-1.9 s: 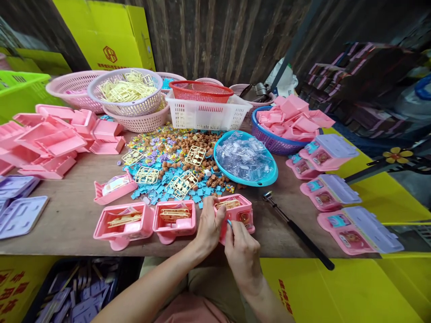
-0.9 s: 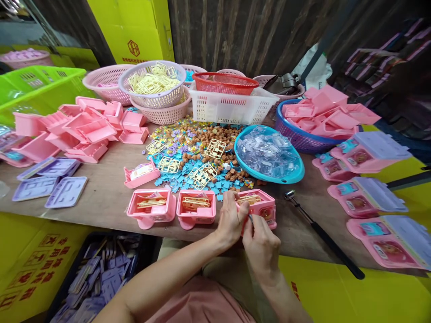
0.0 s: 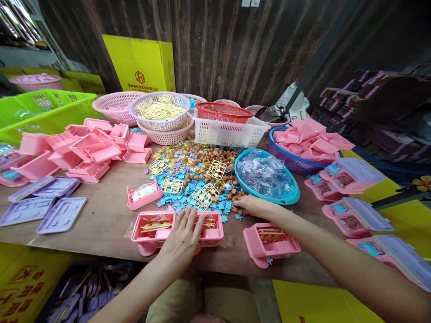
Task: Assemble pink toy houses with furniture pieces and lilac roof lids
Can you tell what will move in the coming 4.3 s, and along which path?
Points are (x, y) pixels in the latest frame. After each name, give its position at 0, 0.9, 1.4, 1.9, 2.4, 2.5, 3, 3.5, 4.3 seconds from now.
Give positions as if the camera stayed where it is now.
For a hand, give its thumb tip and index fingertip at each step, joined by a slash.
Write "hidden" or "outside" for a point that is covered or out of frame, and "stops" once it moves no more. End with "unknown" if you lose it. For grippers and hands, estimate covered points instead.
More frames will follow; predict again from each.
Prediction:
pink toy house: (206, 229) (211, 229) (212, 224) (212, 223) (211, 219) (211, 219) (212, 220) (206, 227) (202, 226)
small blue plastic clip: hidden hidden (212, 229) (210, 229) (206, 228) hidden hidden hidden (194, 245)
left hand: (196, 237)/(205, 216) (205, 227)/(198, 210) (200, 219)/(199, 210) (199, 217)/(199, 211) (198, 219)/(200, 221) (198, 219)/(201, 221) (197, 217)/(199, 221) (197, 232)/(196, 214) (151, 238)/(150, 211)
right hand: (244, 210)/(236, 213) (240, 206)/(233, 203) (211, 231)/(211, 237) (211, 231)/(208, 238) (209, 229)/(205, 240) (209, 228)/(205, 240) (209, 228)/(205, 238) (238, 218)/(233, 214) (238, 214)/(234, 212)

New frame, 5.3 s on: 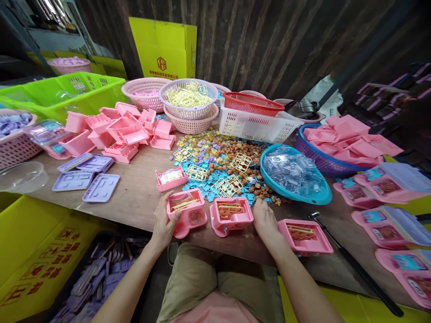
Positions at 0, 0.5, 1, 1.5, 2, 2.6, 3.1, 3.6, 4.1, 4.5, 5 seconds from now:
pink toy house: (304, 237) (304, 237) (304, 237) (304, 237) (287, 238) (266, 223) (259, 226) (268, 225) stops
pink toy house: (231, 214) (231, 214) (231, 214) (231, 214) (231, 214) (232, 214) (223, 218) (218, 217) stops
pink toy house: (187, 210) (187, 209) (187, 207) (189, 201) (188, 214) (185, 208) (180, 208) (185, 210) stops
small blue plastic clip: (295, 256) (295, 256) (295, 256) (295, 256) (295, 255) (266, 238) (258, 242) stops
small blue plastic clip: hidden (192, 215) (186, 214) (182, 222) (178, 229) hidden hidden (174, 223) stops
left hand: (179, 209)/(174, 193) (174, 205)/(172, 193) (175, 203)/(175, 195) (179, 200)/(177, 194) (180, 220)/(184, 194) (222, 225)/(225, 199) (213, 228)/(221, 200) (260, 248)/(257, 210) (260, 244)/(258, 211) stops
right hand: (261, 206)/(253, 203) (195, 215)/(194, 223) (186, 214)/(185, 225) (187, 211)/(184, 221) (281, 213)/(281, 205) (274, 209)/(271, 203) (264, 211)/(259, 207) (262, 169)/(258, 163) (251, 168)/(249, 168) (246, 178)/(240, 172) (260, 167)/(254, 164)

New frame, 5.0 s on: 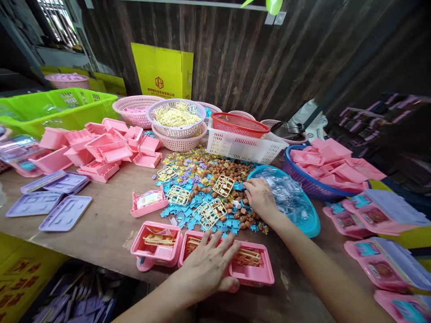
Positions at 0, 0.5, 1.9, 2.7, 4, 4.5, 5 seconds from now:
pink toy house: (251, 265) (251, 265) (280, 266) (276, 254) (280, 252) stops
blue toy door: (238, 187) (240, 189) (296, 294) (284, 267) (276, 257) stops
left hand: (241, 286)/(240, 244) (234, 252)/(236, 226) (273, 282)/(268, 242) (266, 258)/(257, 240) (267, 253)/(256, 242) unknown
right hand: (244, 191)/(239, 187) (241, 196)/(239, 194) (294, 301)/(288, 281) (278, 273)/(285, 262) (271, 265)/(278, 264) (272, 264)/(277, 268) (285, 265)/(284, 255)

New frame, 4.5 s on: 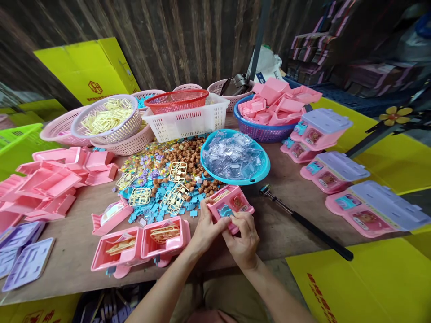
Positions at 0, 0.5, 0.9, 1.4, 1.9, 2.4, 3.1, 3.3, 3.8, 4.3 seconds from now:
pink toy house: (231, 206) (228, 208) (233, 209) (239, 220) (234, 225) stops
blue toy door: (226, 212) (225, 213) (227, 217) (238, 241) stops
blue toy door: hidden hidden hidden hidden hidden hidden (194, 171) (178, 174) (173, 168) (174, 204)
right hand: (226, 220)/(228, 221) (234, 215)/(233, 208) (231, 210)/(240, 192) (247, 227)/(249, 202) (218, 189)/(217, 188) (207, 176)/(201, 178) (194, 168)/(196, 171) (179, 172)/(186, 174) (181, 171)/(182, 170) (180, 206)/(170, 194)

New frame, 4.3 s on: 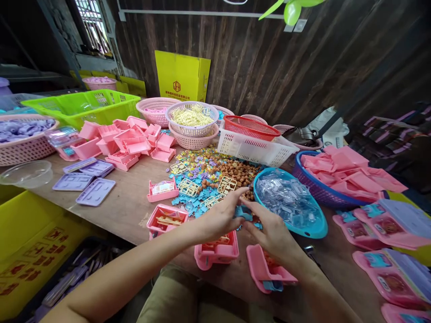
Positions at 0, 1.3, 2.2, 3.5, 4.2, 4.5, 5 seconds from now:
pink toy house: (217, 249) (225, 226) (224, 223) (228, 221) stops
blue toy door: (241, 214) (221, 232) (220, 227) stops
left hand: (240, 217)/(246, 188) (215, 227)/(214, 218) (221, 230)/(214, 215) (211, 219)/(212, 217) stops
right hand: (245, 218)/(238, 203) (219, 239)/(222, 226) (220, 235)/(223, 222) (218, 234)/(220, 233) (221, 230)/(220, 232) (218, 232)/(217, 231) (218, 231)/(217, 232)

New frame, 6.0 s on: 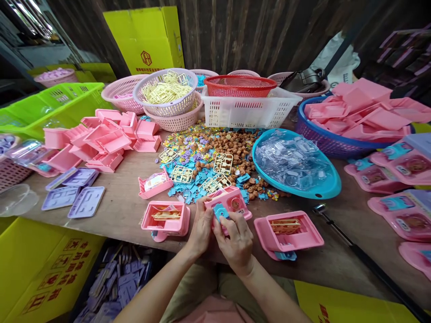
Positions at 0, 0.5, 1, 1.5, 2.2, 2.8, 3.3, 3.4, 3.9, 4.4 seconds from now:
pink toy house: (227, 206) (226, 208) (224, 209) (224, 207) (225, 207) (227, 211) (224, 214) (224, 215) (238, 233) (230, 235)
blue toy door: (220, 212) (220, 214) (219, 213) (220, 212) (220, 213) (222, 219) (220, 220) (220, 221) (229, 251) (220, 254)
left hand: (208, 206)/(212, 201) (208, 207)/(213, 200) (208, 205)/(211, 200) (212, 209)/(211, 200) (214, 213)/(209, 201) (227, 225)/(215, 205) (223, 225)/(213, 204) (223, 227)/(214, 206) (226, 259)/(227, 215) (166, 209)/(160, 187)
right hand: (219, 219)/(217, 220) (218, 220)/(217, 222) (218, 219)/(216, 220) (219, 219)/(217, 221) (220, 222)/(218, 220) (228, 210)/(235, 188) (226, 214)/(229, 197) (228, 217)/(230, 198) (246, 178)/(236, 178) (230, 172)/(223, 170)

